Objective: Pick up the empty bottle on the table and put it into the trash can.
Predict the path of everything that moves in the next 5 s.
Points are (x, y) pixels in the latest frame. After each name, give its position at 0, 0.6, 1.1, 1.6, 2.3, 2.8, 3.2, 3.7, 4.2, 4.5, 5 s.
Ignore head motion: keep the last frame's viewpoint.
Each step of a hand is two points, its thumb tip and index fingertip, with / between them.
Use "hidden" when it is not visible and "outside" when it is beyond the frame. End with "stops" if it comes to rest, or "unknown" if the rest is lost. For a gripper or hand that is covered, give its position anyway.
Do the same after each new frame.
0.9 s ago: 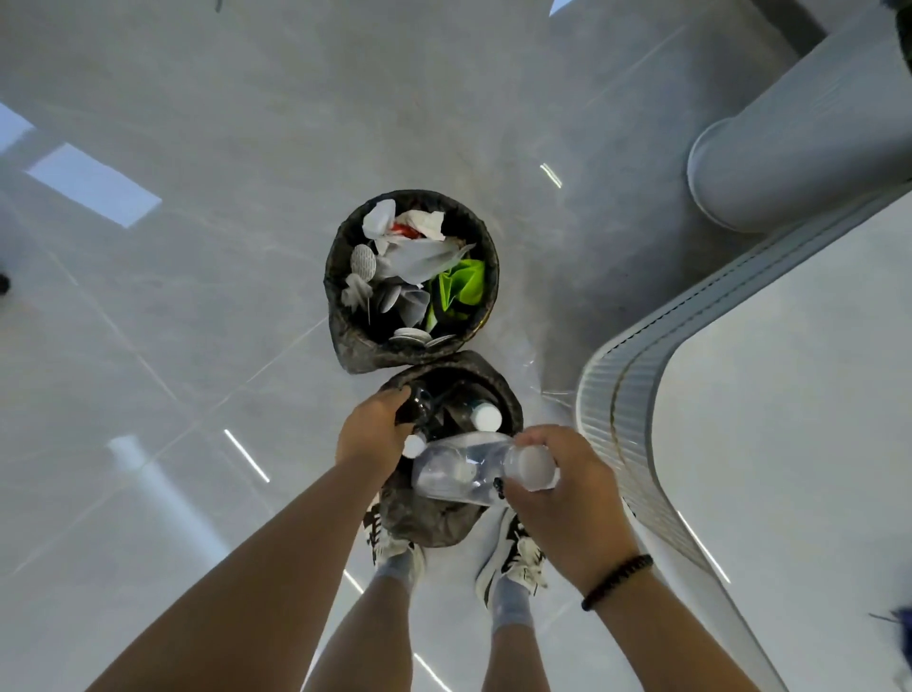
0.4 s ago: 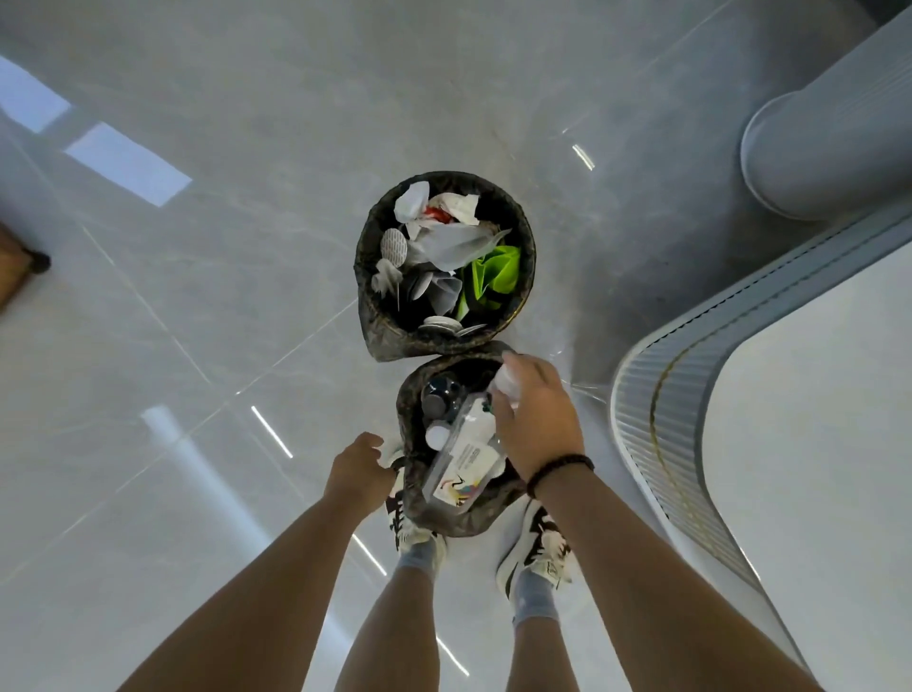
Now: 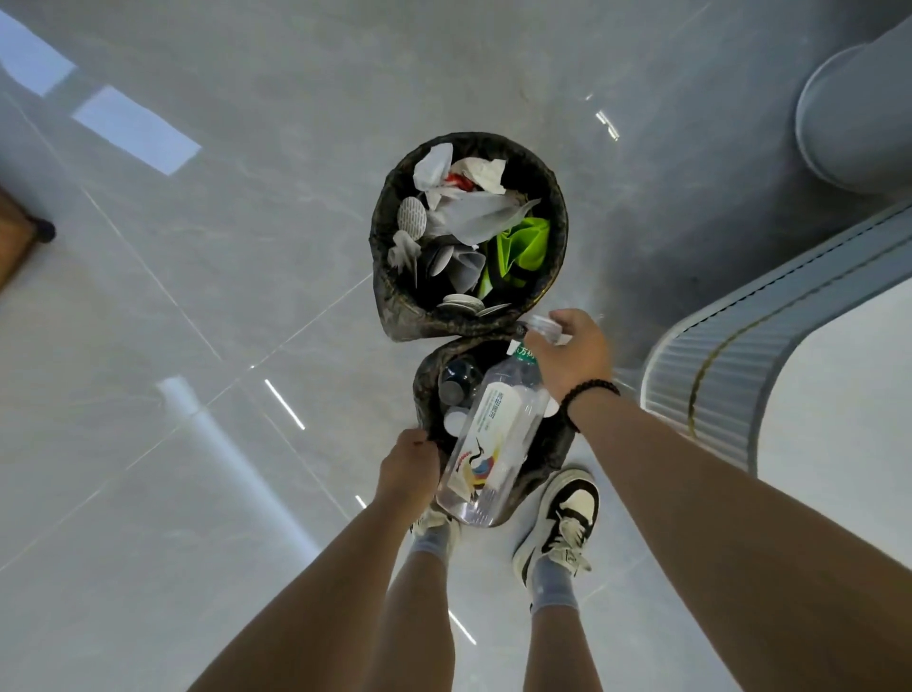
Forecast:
clear plastic bottle with green neck band: (494, 432) (497, 392) (499, 399) (498, 400) (498, 401) (509, 374) (505, 327) (499, 113) hidden hidden hidden
black-lined trash can with paper and green waste: (469, 234) (469, 234) (469, 234) (469, 234) (470, 230) (378, 209) (263, 151) outside hidden hidden hidden
black-lined trash can with bottles: (493, 424) (493, 424) (493, 424) (493, 424) (499, 399) (498, 379) (479, 335) outside hidden hidden hidden
left hand: (429, 438)/(426, 436) (491, 444)/(460, 407) (510, 436)/(471, 445) (397, 366)/(406, 397) (413, 302)/(415, 295) (356, 305)/(359, 300) (256, 279)/(266, 278) outside unknown
right hand: (527, 332)/(546, 316) (499, 377)/(542, 341) (534, 388)/(551, 385) (556, 445)/(577, 436) (546, 445)/(543, 420) (543, 439)/(544, 412) (549, 410)/(551, 380) (584, 319)/(585, 256) outside unknown

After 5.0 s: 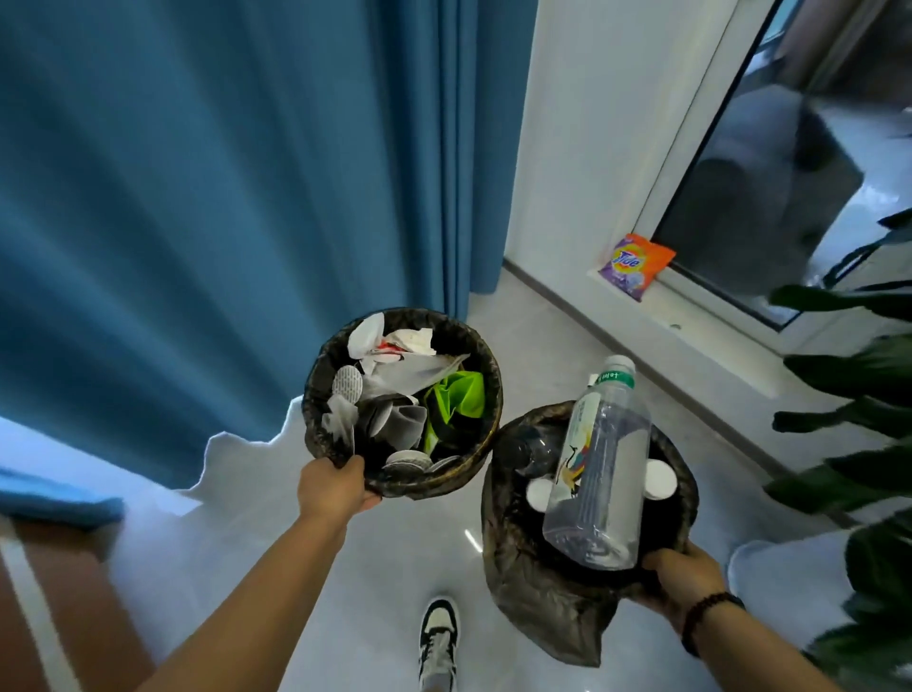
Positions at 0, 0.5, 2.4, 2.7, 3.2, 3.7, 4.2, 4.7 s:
clear plastic bottle with green neck band: (600, 471) (609, 372) (672, 329) (663, 346) (661, 351) (664, 361) (667, 354) (667, 354)
black-lined trash can with paper and green waste: (403, 402) (448, 295) (589, 285) (594, 299) (594, 309) stops
black-lined trash can with bottles: (590, 507) (587, 396) (656, 336) (649, 354) (649, 360) stops
left hand: (355, 468)/(361, 466) (402, 334)/(405, 338) (566, 306)/(562, 311) (573, 323)/(568, 328) (567, 328)/(566, 329) (565, 338)/(560, 341) (571, 328)/(569, 335) (558, 335)/(560, 338)
right hand: (644, 577)/(636, 538) (625, 457)/(628, 437) (642, 359)/(652, 363) (637, 376)/(646, 381) (635, 380)/(644, 385) (637, 389)/(645, 396) (641, 382)/(639, 392) (629, 378)/(644, 402)

